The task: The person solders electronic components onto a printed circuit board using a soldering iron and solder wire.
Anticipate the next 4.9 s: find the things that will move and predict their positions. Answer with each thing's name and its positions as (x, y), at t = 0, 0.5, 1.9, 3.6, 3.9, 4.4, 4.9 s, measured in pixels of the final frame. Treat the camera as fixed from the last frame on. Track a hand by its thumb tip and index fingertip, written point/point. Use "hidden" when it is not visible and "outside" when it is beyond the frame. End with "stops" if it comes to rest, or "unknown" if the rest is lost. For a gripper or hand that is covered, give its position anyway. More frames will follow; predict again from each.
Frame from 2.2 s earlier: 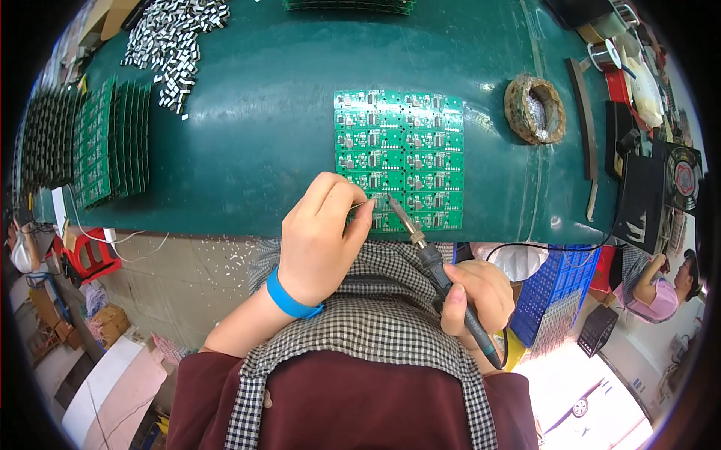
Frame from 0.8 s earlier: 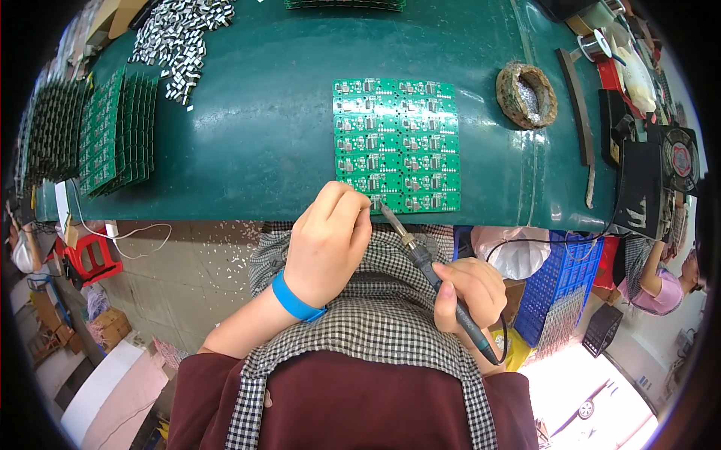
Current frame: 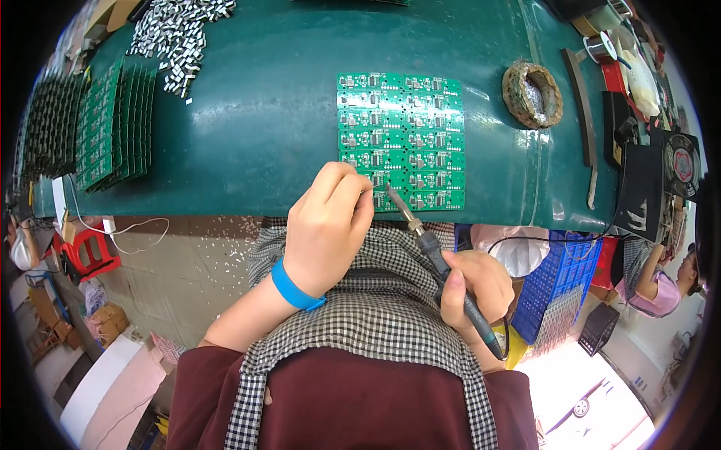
soldering iron: (428, 242) (546, 196) outside (520, 158) (518, 159) (526, 158) (524, 157)
green circuit board panel: (402, 141) (406, 147) (114, 120) (85, 129) stops
green circuit board panel: hidden hidden outside (399, 175) (400, 172) (414, 179) (410, 181)
left hand: (364, 193)/(365, 188) (334, 189)/(330, 180) (84, 181)/(84, 172) (308, 190)/(329, 164) (314, 183)/(328, 155) (323, 197)/(341, 168) (324, 201)/(340, 172)
right hand: (447, 266)/(448, 252) (530, 225)/(545, 212) outside (467, 192)/(477, 187) (467, 190)/(478, 190) (474, 194)/(483, 189) (472, 195)/(482, 190)

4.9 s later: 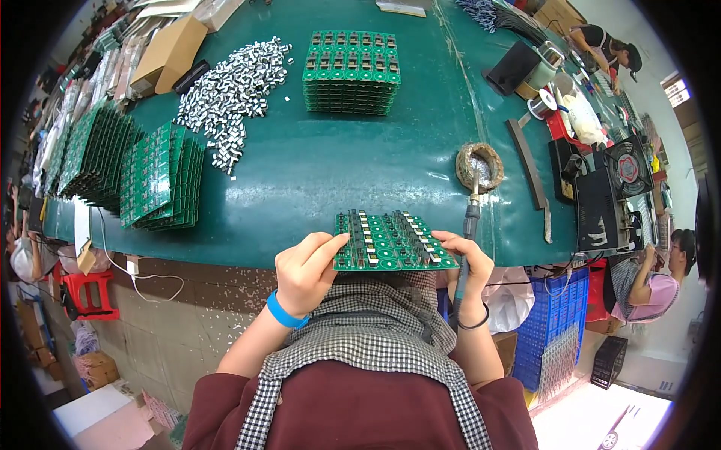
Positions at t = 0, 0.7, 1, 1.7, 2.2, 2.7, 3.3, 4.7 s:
soldering iron: (472, 213) (466, 250) (465, 253) (465, 250) (464, 250) (465, 248) (480, 219) (468, 219)
green circuit board panel: (391, 241) (384, 263) (384, 265) (384, 262) (383, 264) (383, 262) (396, 250) (383, 244)
left hand: (332, 257)/(343, 234) (332, 248)/(353, 225) (335, 247)/(356, 227) (328, 246)/(352, 223) (337, 255)/(360, 240) (332, 265)/(357, 251) (333, 260)/(345, 251) (321, 247)/(324, 244)
right hand: (438, 249)/(444, 242) (430, 278)/(436, 273) (430, 279)/(435, 276) (431, 277)/(435, 273) (431, 278)/(435, 275) (433, 276)/(437, 272) (447, 252)/(448, 249) (437, 252)/(439, 245)

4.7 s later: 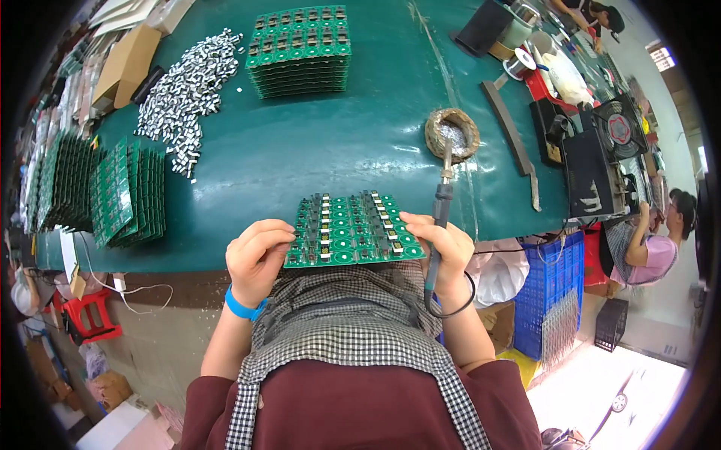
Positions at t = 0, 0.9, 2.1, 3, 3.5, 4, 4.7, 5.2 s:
soldering iron: (444, 193) (458, 187) (426, 173) (409, 182) (407, 184) (417, 197) (410, 201) (420, 212)
solder wire: hidden hidden (360, 142) (364, 156) (367, 156) (367, 166) (369, 169) (370, 181)
green circuit board panel: (351, 229) (368, 226) (345, 187) (346, 196) stops
left hand: (286, 241)/(287, 238) (309, 243)/(305, 237) (347, 151)/(349, 143) (356, 163)/(352, 158) (361, 163)/(357, 160) (362, 178)/(358, 170) (363, 181)/(362, 174) (364, 193)/(362, 185)
right hand: (412, 232)/(413, 225) (421, 228)/(427, 216) (445, 207)/(439, 186) (418, 190)/(420, 179) (415, 194)/(418, 182) (426, 206)/(430, 193) (418, 212)/(422, 201) (431, 220)/(431, 211)

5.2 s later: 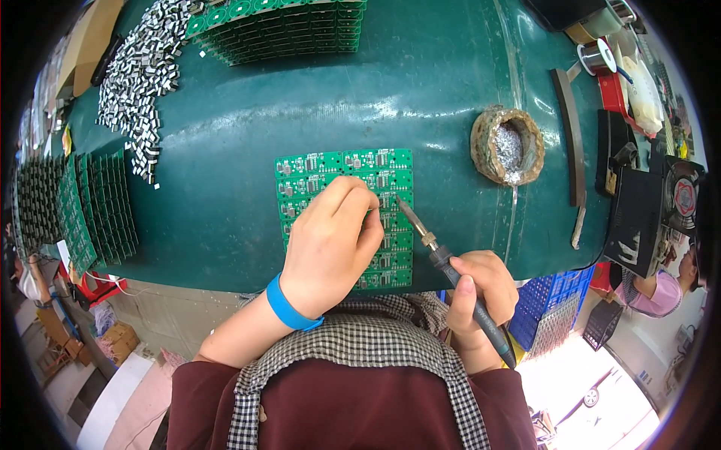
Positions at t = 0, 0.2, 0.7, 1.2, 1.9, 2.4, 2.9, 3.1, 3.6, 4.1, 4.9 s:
soldering iron: (442, 258) (435, 256) (428, 264) (431, 275) (437, 292) (428, 294) (431, 297) (426, 293) (426, 305) (422, 308) (423, 320)
solder wire: (382, 199) (383, 200) (374, 205) (383, 219) (382, 237) (382, 241) (379, 245) (381, 242) (382, 256) (383, 259) (383, 270)
left hand: (372, 213)/(370, 207) (368, 214)/(371, 204) (365, 220)/(376, 211) (371, 229)/(374, 222) (367, 243)/(370, 238) (370, 248)/(375, 242) (365, 251)/(370, 248) (367, 250)/(372, 247) (368, 265)/(372, 261) (373, 263)/(376, 261) (370, 276)/(375, 274)
right hand: (453, 272)/(457, 259) (449, 270)/(454, 259) (443, 279)/(445, 268) (447, 288)/(448, 277) (449, 304)/(450, 293) (442, 309)/(442, 297) (444, 312)/(445, 301) (438, 307)/(440, 298) (440, 319)/(441, 309) (433, 321)/(436, 314) (434, 331)/(435, 322)

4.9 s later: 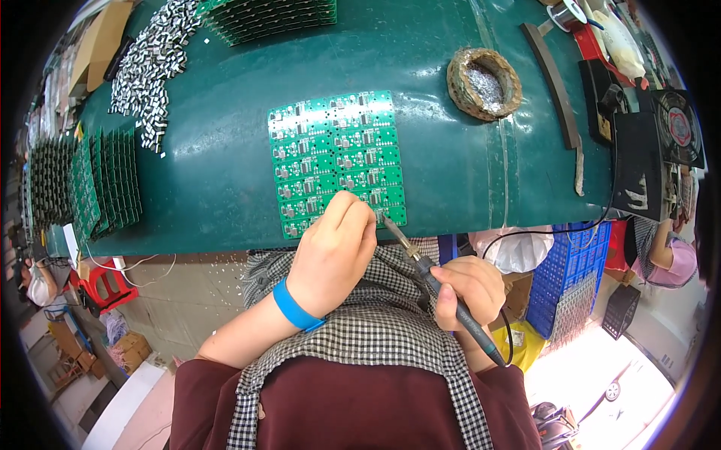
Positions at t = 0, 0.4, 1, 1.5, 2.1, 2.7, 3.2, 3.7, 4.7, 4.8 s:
soldering iron: (425, 268) (425, 277) (485, 161) (359, 151) (351, 153) (360, 169) (353, 174) (360, 191) (361, 220) (359, 222)
solder wire: (377, 217) (377, 227) (289, 197) (223, 176) (227, 178) (296, 143) (310, 135) (312, 151) (310, 173) (312, 173)
left hand: (365, 226)/(369, 220) (364, 229)/(361, 227) (151, 157)/(145, 150) (296, 127)/(287, 127) (298, 128)/(291, 124) (296, 144)/(293, 133) (301, 146)/(299, 135) (303, 165)/(299, 156) (303, 191)/(298, 178) (303, 190)/(298, 179)
right hand: (438, 281)/(438, 269) (444, 293)/(442, 279) (466, 188)/(482, 167) (378, 168)/(376, 151) (366, 172)/(366, 154) (375, 188)/(376, 172) (371, 191)/(368, 175) (378, 210)/(376, 194) (382, 239)/(377, 224) (380, 240)/(374, 225)

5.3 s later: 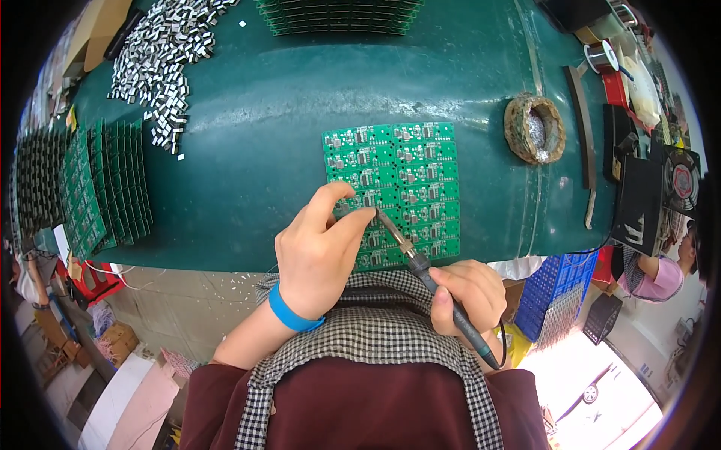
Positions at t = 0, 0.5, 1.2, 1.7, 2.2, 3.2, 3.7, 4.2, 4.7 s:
soldering iron: (419, 264) (420, 272) (429, 288) (421, 289) (428, 303) (545, 241) (506, 238) outside outside
solder wire: (360, 209) (370, 219) (374, 232) (372, 239) (374, 253) hidden hidden hidden hidden
green circuit board panel: (394, 196) (394, 196) (394, 196) (394, 196) (394, 196) (397, 192) (367, 176) (90, 175) (76, 190)
left hand: (354, 220)/(361, 212) (355, 227)/(358, 219) (355, 244)/(356, 238) (359, 247)/(362, 242) (362, 258)/(362, 255) (330, 239)/(322, 227) (299, 252)/(288, 220) (73, 241)/(72, 224) (78, 260)/(71, 241)
right hand: (437, 284)/(436, 271) (437, 290)/(436, 278) (442, 304)/(442, 295) (435, 306)/(435, 297) (441, 320)/(441, 311) (516, 252)/(540, 242) (468, 257)/(472, 232) outside outside

